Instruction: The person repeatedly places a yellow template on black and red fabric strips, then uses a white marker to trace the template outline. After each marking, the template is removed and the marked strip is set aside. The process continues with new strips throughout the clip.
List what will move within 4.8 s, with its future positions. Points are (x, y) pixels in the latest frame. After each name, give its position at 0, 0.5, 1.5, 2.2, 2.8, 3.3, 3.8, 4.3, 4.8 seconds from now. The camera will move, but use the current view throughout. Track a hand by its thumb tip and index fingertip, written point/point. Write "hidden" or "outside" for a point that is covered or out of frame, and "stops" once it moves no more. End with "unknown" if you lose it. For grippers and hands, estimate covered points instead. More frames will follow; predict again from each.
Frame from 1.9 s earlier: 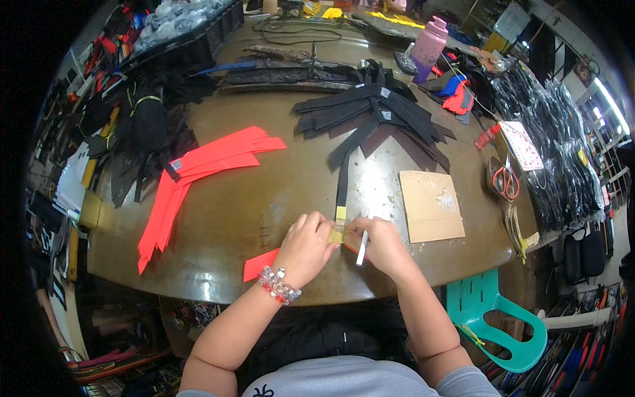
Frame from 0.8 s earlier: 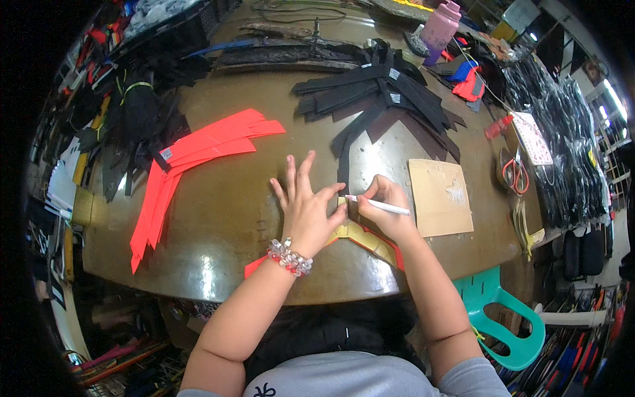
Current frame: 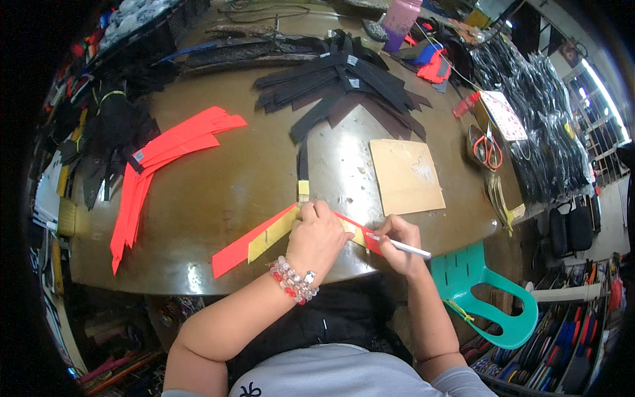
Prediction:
yellow Y-shaped template: (298, 210) (304, 193) (312, 212) (291, 173) (110, 161) (311, 222) (307, 219) (311, 226) (315, 228)
white marker pen: (401, 246) (350, 214) (269, 258) (364, 69) (351, 193) (344, 239) (330, 238) (355, 206) (351, 203)
red Y-shaped fabric strip: (295, 207) (295, 207) (295, 207) (305, 170) (135, 163) stops
dark brownish-black Y-shaped fabric strip: (343, 59) (343, 59) (343, 59) (348, 60) (295, 167) (295, 225) (297, 217) stops
left hand: (347, 238)/(319, 224) (318, 231)/(312, 219) (312, 288)/(295, 256) (257, 197)/(245, 185) (132, 200)/(131, 205) (325, 265)/(320, 247) (300, 234)/(296, 218) (303, 203)/(289, 189) (307, 208)/(308, 189)
right hand: (377, 237)/(378, 235) (325, 198)/(320, 198) (241, 245)/(259, 249) (355, 74)/(355, 57) (327, 192)/(326, 171) (331, 221)/(328, 209) (314, 231)/(318, 216) (325, 198)/(332, 193) (327, 198)/(338, 198)

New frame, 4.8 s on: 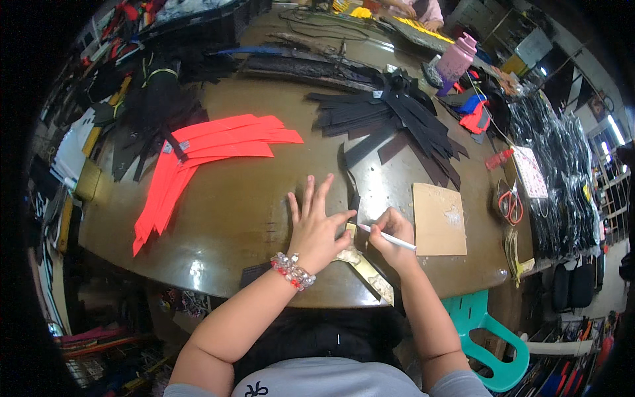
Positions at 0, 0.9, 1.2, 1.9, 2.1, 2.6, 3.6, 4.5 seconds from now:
yellow Y-shaped template: (350, 254) (346, 225) (341, 232) (348, 238) (315, 248) (337, 241) (363, 203) (346, 235)
white marker pen: (388, 237) (434, 272) (416, 295) (397, 231) (347, 244) (361, 214) (393, 298) (364, 244)
dark brownish-black Y-shaped fabric strip: (352, 250) (352, 250) (352, 250) (352, 250) (352, 250) (304, 251) (176, 140) (176, 140)
black Y-shaped fabric strip: hidden hidden hidden (383, 96) (383, 96) (383, 96) (383, 96) (350, 243)
left hand: (347, 234)/(351, 217) (363, 260)/(349, 248) (383, 268)/(357, 246) (312, 276)/(313, 259) (322, 286)/(316, 262) (330, 282)/(320, 260) (345, 259)/(346, 221) (341, 247)/(343, 226)
right hand: (368, 229)/(377, 231) (411, 262)/(411, 263) (402, 282)/(402, 280) (380, 212)/(378, 216) (322, 233)/(338, 246) (330, 202)/(330, 198) (364, 269)/(377, 252) (353, 245)/(361, 236)

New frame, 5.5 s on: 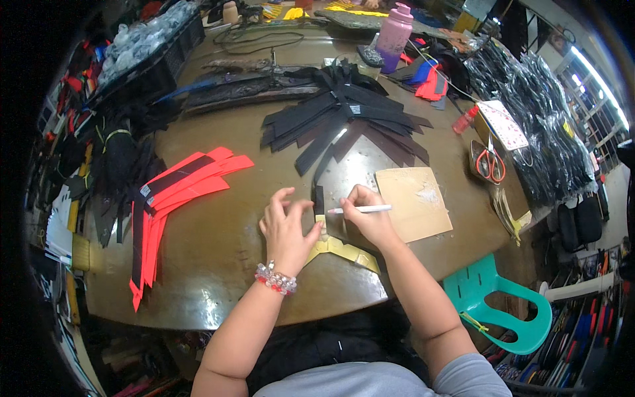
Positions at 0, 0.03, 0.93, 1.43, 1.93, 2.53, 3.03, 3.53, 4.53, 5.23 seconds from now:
yellow Y-shaped template: (323, 243) (324, 243) (320, 238) (316, 236) (319, 243) (327, 242) (331, 244) (125, 182) (329, 247) (337, 253)
white marker pen: (361, 209) (360, 209) (389, 226) (405, 254) (350, 253) (281, 309) (368, 117) (390, 186) (347, 261) (368, 228)
black Y-shaped fabric strip: (322, 240) (322, 240) (322, 240) (322, 240) (322, 240) (322, 240) (331, 240) (140, 198) stops
black Y-shaped fabric strip: hidden hidden hidden hidden (335, 95) (335, 95) (346, 99) (345, 171) (332, 256) (333, 243)
left hand: (318, 224)/(308, 213) (318, 223)/(309, 212) (350, 266)/(330, 260) (357, 266)/(334, 258) (281, 292)/(284, 276) (332, 320)/(320, 293) (309, 262)/(297, 253) (131, 218)/(126, 215) (322, 260)/(321, 242) (330, 232)/(331, 218)
right hand: (340, 200)/(348, 206) (338, 202)/(348, 209) (361, 225)/(364, 234) (382, 245)/(375, 258) (331, 240)/(332, 234) (265, 291)/(272, 287) (361, 115)/(356, 102) (368, 193)/(369, 178) (336, 259)/(344, 249) (343, 225)/(353, 223)

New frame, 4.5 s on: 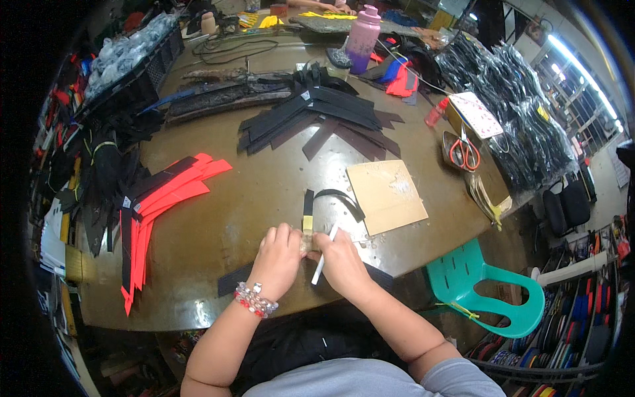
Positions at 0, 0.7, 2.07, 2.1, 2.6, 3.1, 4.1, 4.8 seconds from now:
yellow Y-shaped template: (307, 241) (315, 247) (301, 234) (300, 234) (304, 235) (316, 235) (121, 209) (317, 259)
white marker pen: (324, 254) (343, 221) (395, 256) (395, 247) (331, 242) (278, 267) (339, 177) (340, 264)
black Y-shaped fabric strip: (308, 248) (308, 235) (308, 235) (308, 235) (308, 235) (308, 235) (126, 218) (122, 212)
black Y-shaped fabric strip: hidden hidden hidden hidden (307, 99) (307, 99) (307, 159) (311, 224)
left hand: (301, 254)/(298, 237) (307, 228)/(307, 214) (348, 251)/(323, 240) (346, 249)/(323, 240) (276, 274)/(281, 258) (324, 305)/(306, 271) (115, 239)/(115, 239) (301, 225)/(306, 201)
right hand: (314, 252)/(321, 242) (319, 219)/(328, 217) (371, 251)/(371, 253) (367, 244)/(368, 248) (311, 228)/(313, 222) (255, 261)/(271, 263) (327, 180)/(330, 172) (323, 257)/(328, 248)

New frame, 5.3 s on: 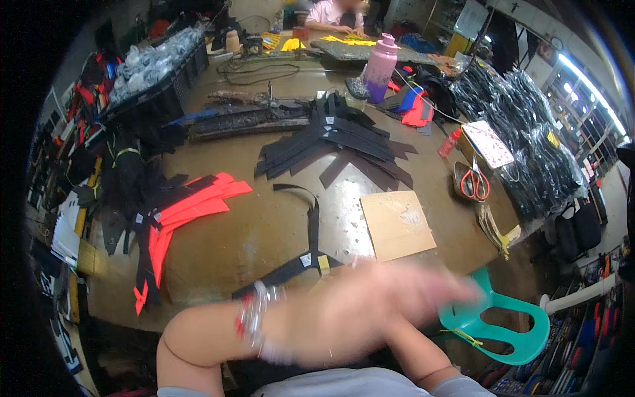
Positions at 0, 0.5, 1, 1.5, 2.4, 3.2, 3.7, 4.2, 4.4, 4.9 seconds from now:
yellow Y-shaped template: (323, 265) (325, 281) (327, 278) (331, 270) (313, 253) (317, 256) (317, 257) (311, 251) (310, 253) (308, 258)
white marker pen: (348, 286) (347, 285) (349, 284) (362, 281) (334, 269) (349, 224) (342, 232) (391, 267) (387, 283) (330, 265)
right hand: (332, 281)/(338, 275) (331, 279)/(337, 275) (334, 275)/(338, 270) (343, 271)/(342, 260) (323, 259)/(327, 249) (324, 224)/(331, 225) (323, 226)/(328, 227) (366, 263)/(367, 262) (374, 280)/(373, 278) (316, 258)/(312, 251)

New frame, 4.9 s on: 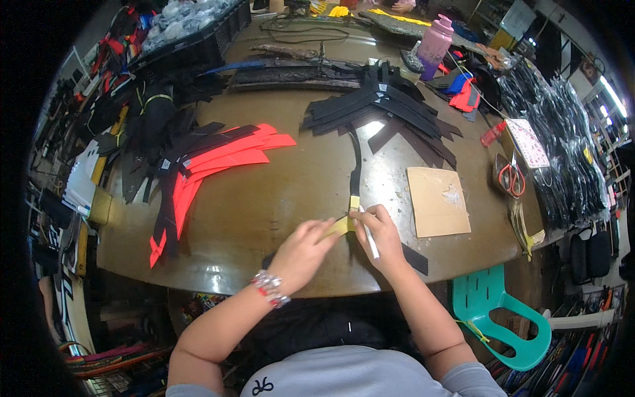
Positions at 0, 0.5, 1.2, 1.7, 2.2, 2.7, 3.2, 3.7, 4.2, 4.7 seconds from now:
yellow Y-shaped template: (348, 222) (358, 221) (372, 227) (151, 160) (378, 219) (360, 228) (357, 233) (363, 237) (368, 231) (354, 221)
white marker pen: (368, 233) (329, 237) (400, 97) (420, 115) (396, 249) (370, 250) (378, 250) (395, 218) (405, 208) (434, 273)
black Y-shaped fabric strip: (352, 218) (352, 218) (366, 222) (165, 168) stops
black Y-shaped fabric strip: (381, 89) (381, 89) (384, 89) (385, 103) (368, 233) (359, 233) (364, 226) stops
left hand: (328, 247)/(336, 232) (346, 282)/(332, 252) (339, 241)/(330, 229) (153, 196)/(147, 195) (377, 280)/(376, 259) (352, 239)/(352, 223) (357, 214)/(348, 205) (359, 217)/(365, 205) (356, 242)/(362, 235) (394, 251)/(370, 234)
right hand: (355, 223)/(352, 216) (306, 234)/(323, 239) (391, 94)/(390, 80) (406, 114)/(406, 104) (383, 231)/(384, 223) (368, 241)/(374, 232) (367, 236)/(371, 224) (378, 212)/(387, 213) (385, 203)/(382, 201) (414, 264)/(414, 263)

